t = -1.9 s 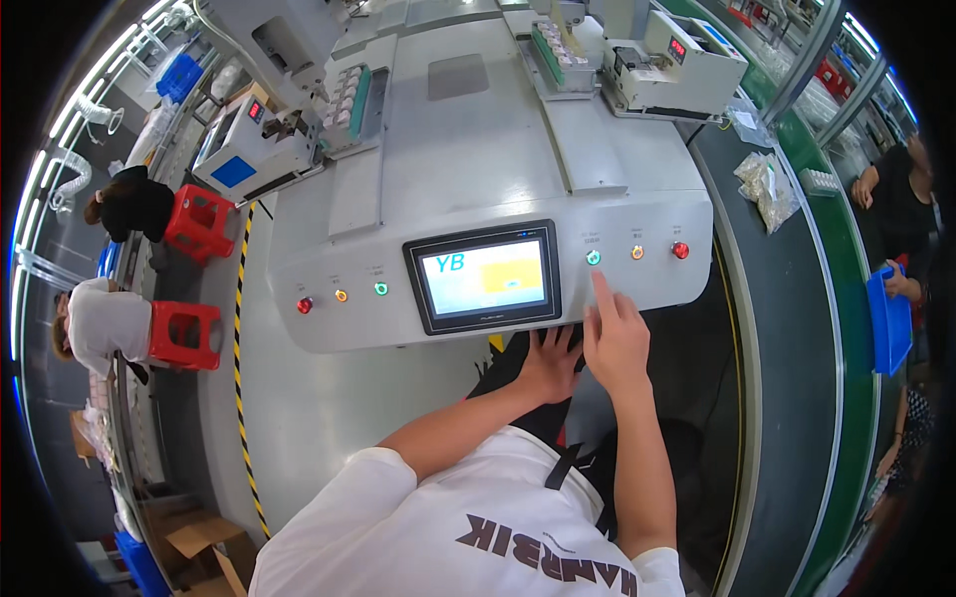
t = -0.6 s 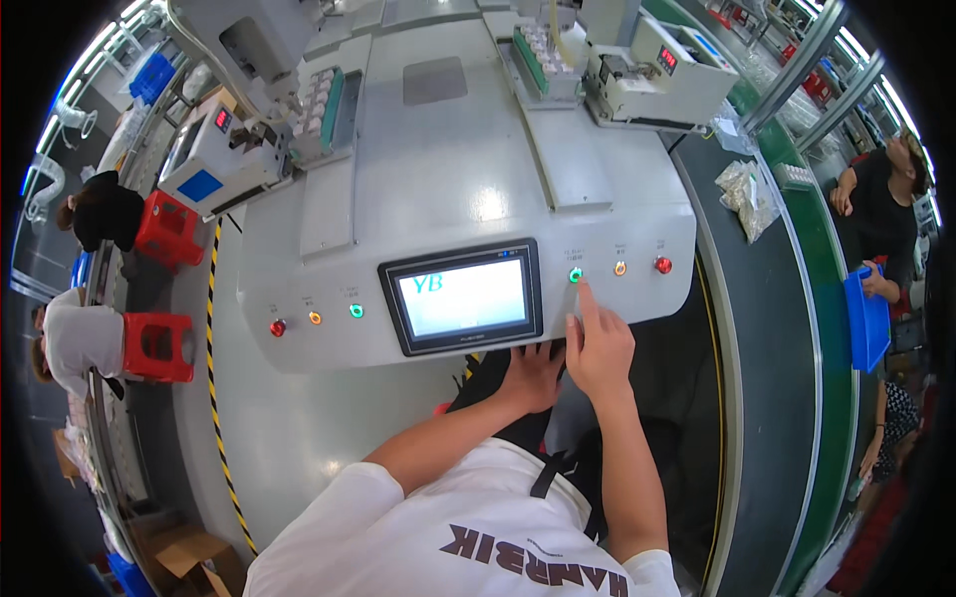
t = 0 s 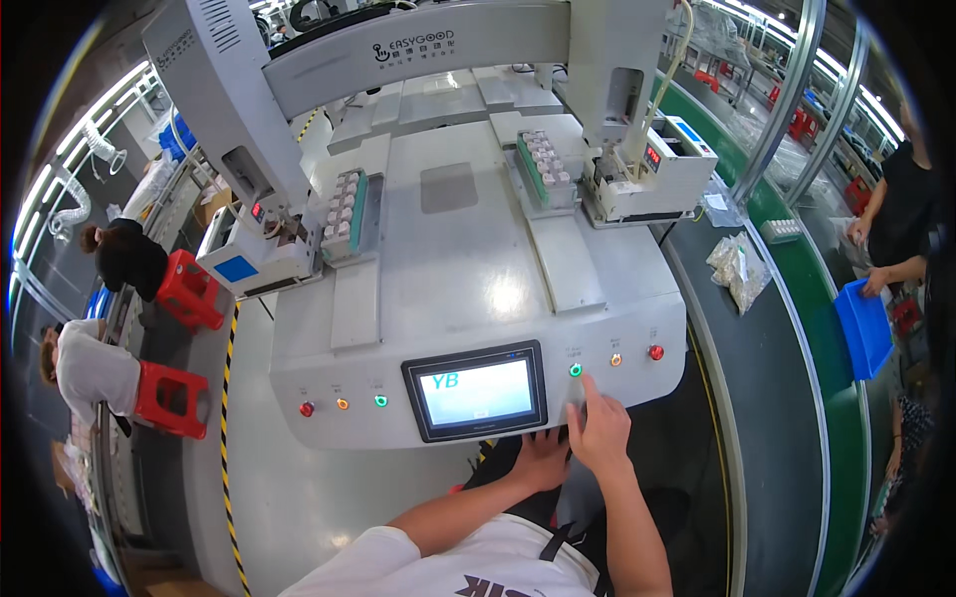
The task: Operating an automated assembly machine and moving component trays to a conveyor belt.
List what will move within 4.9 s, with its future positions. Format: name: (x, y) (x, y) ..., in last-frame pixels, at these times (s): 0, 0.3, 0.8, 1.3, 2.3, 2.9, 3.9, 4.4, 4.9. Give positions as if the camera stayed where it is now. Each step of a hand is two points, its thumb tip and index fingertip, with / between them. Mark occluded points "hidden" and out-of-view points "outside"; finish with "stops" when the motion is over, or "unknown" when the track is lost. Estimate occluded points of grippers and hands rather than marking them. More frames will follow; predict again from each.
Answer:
left hand: (567, 461)/(573, 425) (567, 461)/(572, 424) (568, 462)/(574, 424) (568, 462)/(574, 424) (568, 463)/(570, 430) (570, 459)/(577, 429) (583, 464)/(590, 443) stops
right hand: (572, 405)/(588, 371) (573, 406)/(596, 372) (575, 407)/(599, 375) (577, 409)/(600, 376) (618, 478)/(620, 481) (612, 493)/(616, 490) (615, 520)/(620, 518) (609, 509)/(614, 507) (611, 510)/(616, 507)

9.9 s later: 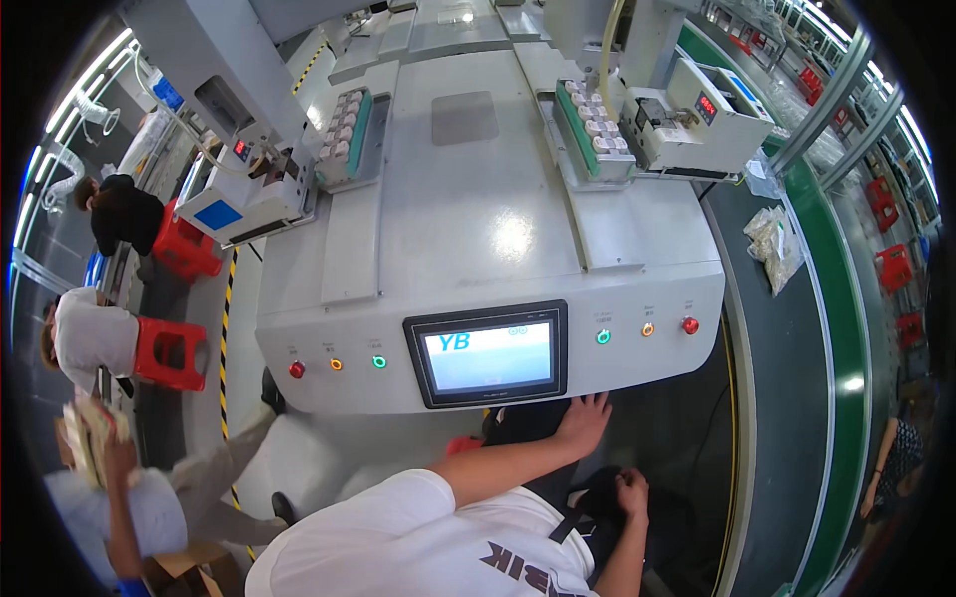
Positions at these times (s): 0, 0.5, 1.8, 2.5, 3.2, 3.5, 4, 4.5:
left hand: (590, 428)/(602, 402) (592, 427)/(603, 403) (593, 426)/(604, 402) (592, 424)/(599, 404) (582, 419)/(594, 394) (592, 405)/(595, 383) stops
right hand: (618, 476)/(622, 473) (619, 476)/(623, 473) (620, 476)/(624, 473) (618, 475)/(623, 472) (650, 524)/(659, 521) (657, 587)/(664, 591) outside outside

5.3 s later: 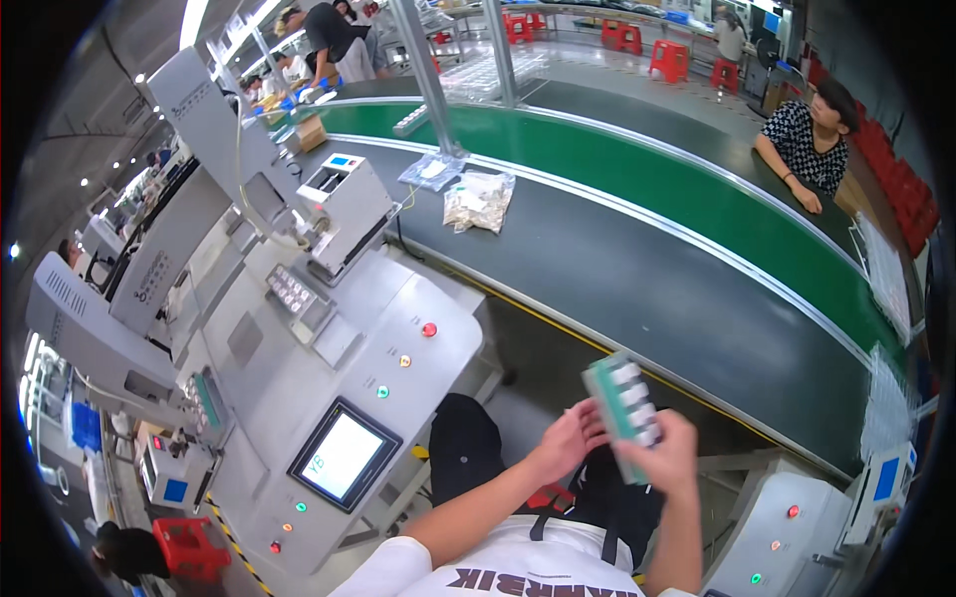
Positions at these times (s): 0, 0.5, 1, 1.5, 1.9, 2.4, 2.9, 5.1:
green fixture tray of white components: (627, 416) (495, 437) (491, 441) (494, 437) (495, 436) (493, 434) (489, 430) (514, 464)
left hand: (571, 413)/(602, 403) (449, 430)/(508, 407) (441, 438)/(506, 413) (429, 431)/(495, 406) (431, 433)/(489, 402) (429, 436)/(488, 402) (421, 439)/(481, 401) (530, 456)/(548, 420)
right hand: (632, 443)/(653, 429) (521, 495)/(548, 450) (530, 502)/(553, 464) (527, 500)/(547, 461) (523, 497)/(546, 463) (522, 497)/(544, 459) (528, 495)/(547, 467) (529, 457)/(541, 428)

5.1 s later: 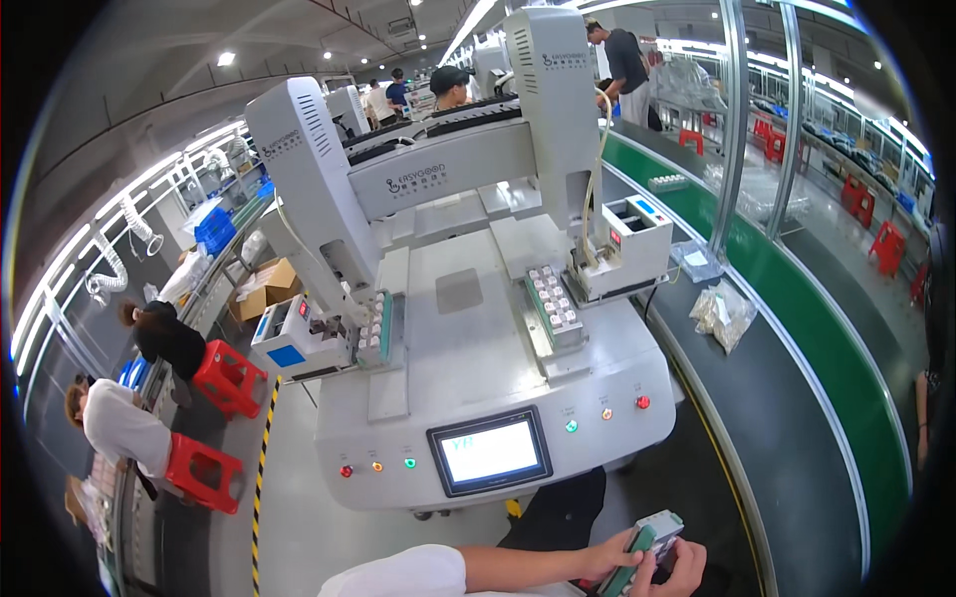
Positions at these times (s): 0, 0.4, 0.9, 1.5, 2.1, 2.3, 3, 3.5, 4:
green fixture tray of white components: (639, 554) (642, 536) (646, 553) (686, 596) hidden hidden hidden hidden hidden
left hand: (638, 553)/(663, 533) (640, 520)/(661, 518) (649, 529)/(666, 540) (668, 520)/(680, 535) (629, 511)/(627, 515) stops
right hand: (651, 555)/(677, 539) (621, 569)/(653, 548) (628, 566)/(655, 557) outside unknown

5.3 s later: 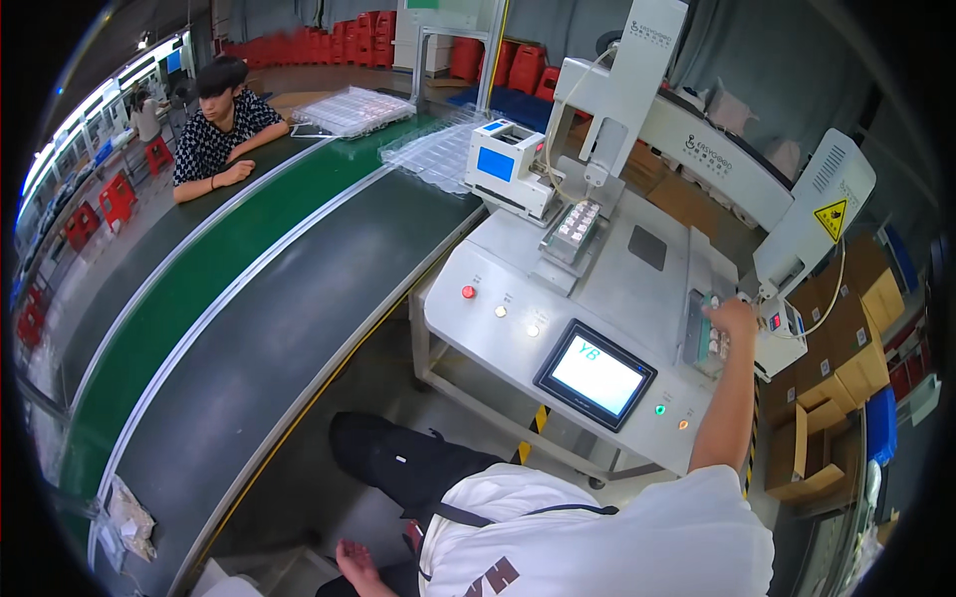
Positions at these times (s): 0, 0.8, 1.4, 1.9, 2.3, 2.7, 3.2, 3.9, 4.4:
green fixture tray of white components: (711, 331) (671, 295) (307, 560) (340, 551) (319, 560) (315, 567) (312, 569) (309, 553) (195, 455)
left hand: (337, 541)/(341, 537) (341, 536)/(344, 532) (300, 584)/(298, 544) (310, 593)/(301, 530) outside/(275, 540) outside/(274, 553) outside/(273, 555) (292, 586)/(289, 538) (319, 548)/(309, 533)
right hand: (707, 312)/(727, 309) (653, 298)/(671, 286) (345, 566)/(329, 541) (402, 547)/(350, 515) (375, 546)/(328, 522) (368, 556)/(317, 530) (361, 564)/(305, 527) (349, 558)/(314, 531) (226, 451)/(216, 445)

